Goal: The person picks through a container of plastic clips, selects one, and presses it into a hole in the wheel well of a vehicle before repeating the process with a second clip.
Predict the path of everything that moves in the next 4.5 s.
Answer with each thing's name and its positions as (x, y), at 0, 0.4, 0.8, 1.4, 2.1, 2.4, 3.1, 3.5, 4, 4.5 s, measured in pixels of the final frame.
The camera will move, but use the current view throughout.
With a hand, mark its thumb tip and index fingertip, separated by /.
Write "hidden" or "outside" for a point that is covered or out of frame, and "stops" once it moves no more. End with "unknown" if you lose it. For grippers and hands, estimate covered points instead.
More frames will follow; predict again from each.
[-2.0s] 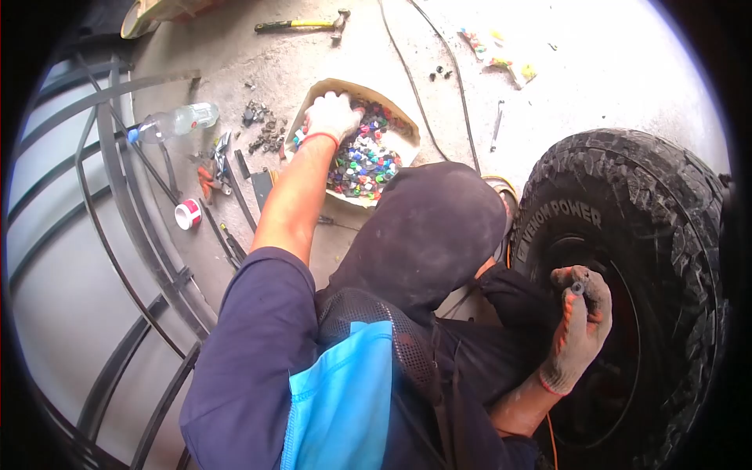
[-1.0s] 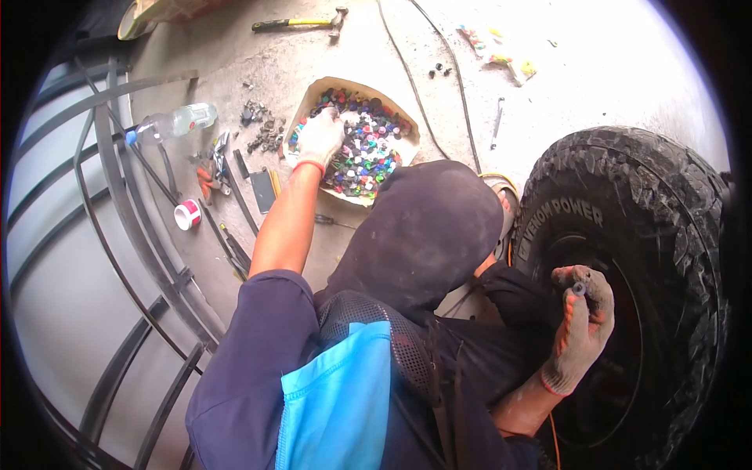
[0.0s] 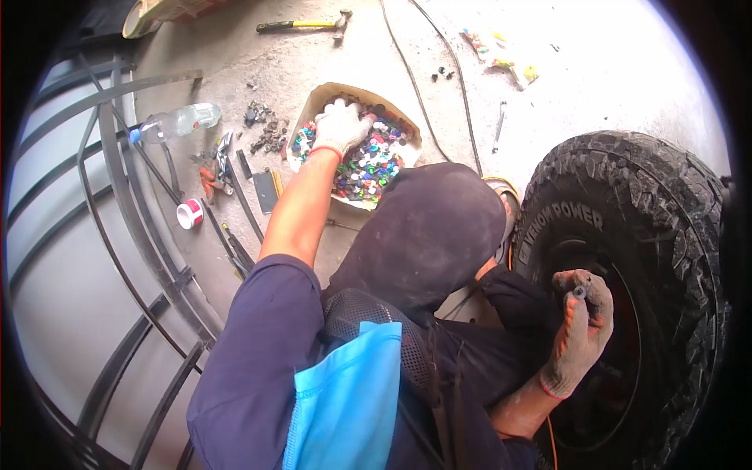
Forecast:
left hand: (372, 115)/(356, 106) (383, 151)/(370, 133) (365, 141)/(354, 135) (337, 122)/(329, 106) (334, 136)/(318, 126) (339, 148)/(325, 137) (375, 165)/(365, 147) (324, 129)/(325, 123) (332, 127)/(331, 122) (328, 129)/(332, 124)

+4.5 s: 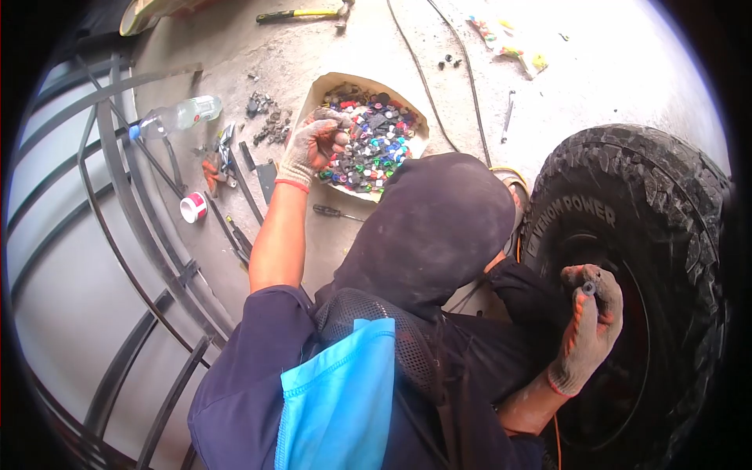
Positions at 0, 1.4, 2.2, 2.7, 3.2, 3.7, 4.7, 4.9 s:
black plastic clip: (589, 288) (584, 279) (534, 303) (395, 370) (358, 388) (376, 379) (624, 290) (620, 296)
small dark plastic clip: (341, 125) (373, 130) (368, 203) (385, 348) (356, 370) (363, 385) hidden hidden
left hand: (332, 119)/(337, 114) (361, 129)/(375, 116) (349, 198)/(373, 175) (369, 349)/(389, 324) (347, 375)/(360, 354) (355, 385)/(367, 377) (343, 103)/(339, 95) (335, 105)/(334, 94)
right hand: (580, 287)/(585, 268) (579, 286)/(588, 266) (529, 318)/(540, 290) (390, 385)/(414, 368) (349, 399)/(373, 389) (371, 384)/(382, 379) (621, 288)/(612, 274) (619, 298)/(610, 279)

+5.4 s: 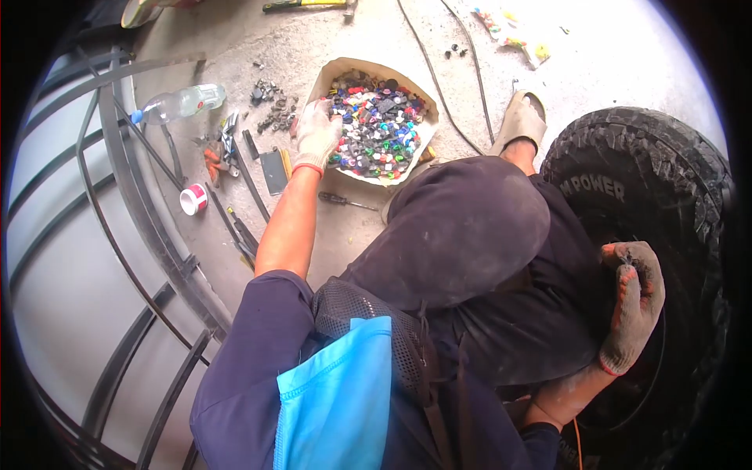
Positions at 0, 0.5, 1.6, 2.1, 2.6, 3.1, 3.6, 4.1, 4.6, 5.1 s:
left hand: (338, 114)/(327, 99) (360, 98)/(342, 85) (391, 165)/(392, 149) (381, 153)/(372, 136) (393, 143)/(381, 130) (369, 143)/(362, 135) (388, 144)/(383, 131) (381, 139)/(375, 131) (364, 139)/(357, 135) (356, 138)/(346, 126)

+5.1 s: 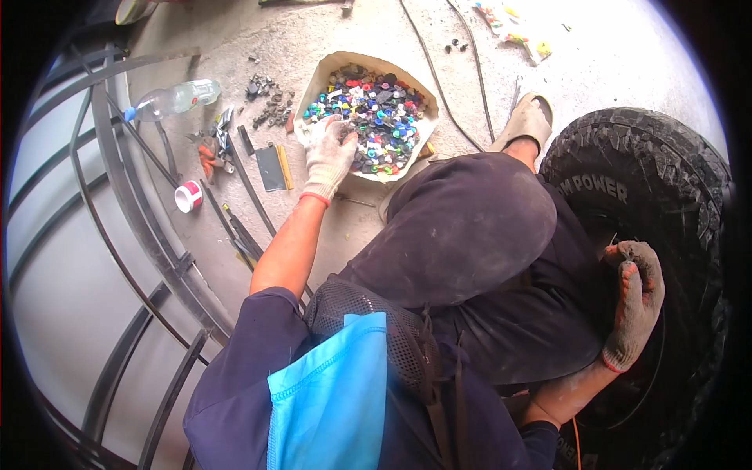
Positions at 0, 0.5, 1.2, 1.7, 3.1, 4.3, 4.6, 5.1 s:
left hand: (354, 133)/(344, 122) (361, 136)/(347, 122) (354, 123)/(337, 112) (377, 84)/(351, 77) (336, 102)/(330, 89) (343, 118)/(334, 100) (342, 119)/(337, 99) (347, 119)/(341, 100)

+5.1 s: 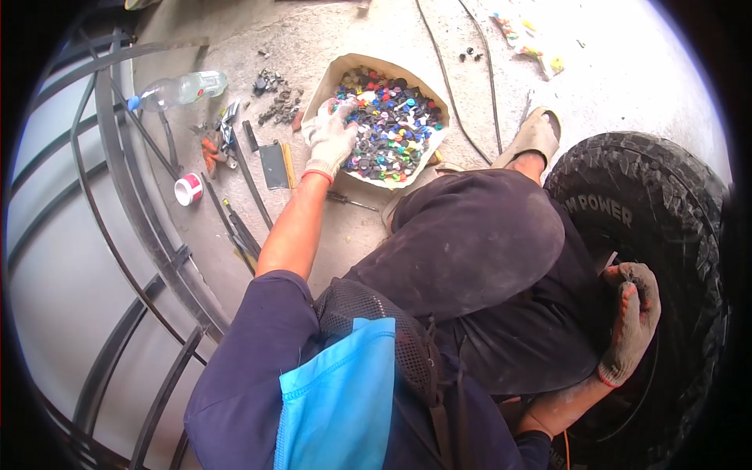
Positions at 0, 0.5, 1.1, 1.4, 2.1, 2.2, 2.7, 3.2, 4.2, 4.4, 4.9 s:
left hand: (356, 122)/(351, 101) (361, 118)/(355, 110) (368, 118)/(357, 105) (370, 114)/(360, 105) (370, 115)/(358, 106) (370, 113)/(356, 104) (374, 111)/(357, 103) (354, 110)/(363, 109) (439, 120)/(434, 114) (437, 118)/(435, 113) (408, 139)/(412, 126)

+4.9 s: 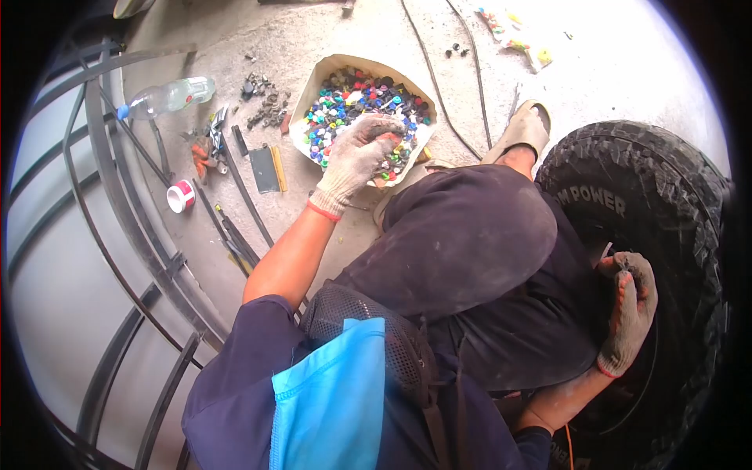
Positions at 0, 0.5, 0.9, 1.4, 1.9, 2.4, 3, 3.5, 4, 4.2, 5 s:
black plastic clip: (623, 267) (630, 282) (541, 396) (446, 455) (615, 459) hidden hidden hidden hidden hidden hidden
small metal screw: (397, 134) (368, 156) (375, 426) (470, 316) (526, 220) (550, 162) (540, 157) (543, 164) (537, 158) (533, 154) hidden
left hand: (394, 137)/(398, 124) (409, 152)/(413, 133) (456, 408)/(467, 464) (422, 443)/outside (602, 450)/outside (577, 172)/(577, 151) (560, 169)/(564, 147) (562, 178)/(567, 154) (552, 173)/(556, 146) (550, 168)/(554, 142) (525, 107)/(506, 68)
right hand: (624, 267)/(620, 255) (635, 286)/(631, 262) (559, 406)/(548, 389) (454, 469)/(461, 442) (613, 462)/(614, 453) unknown

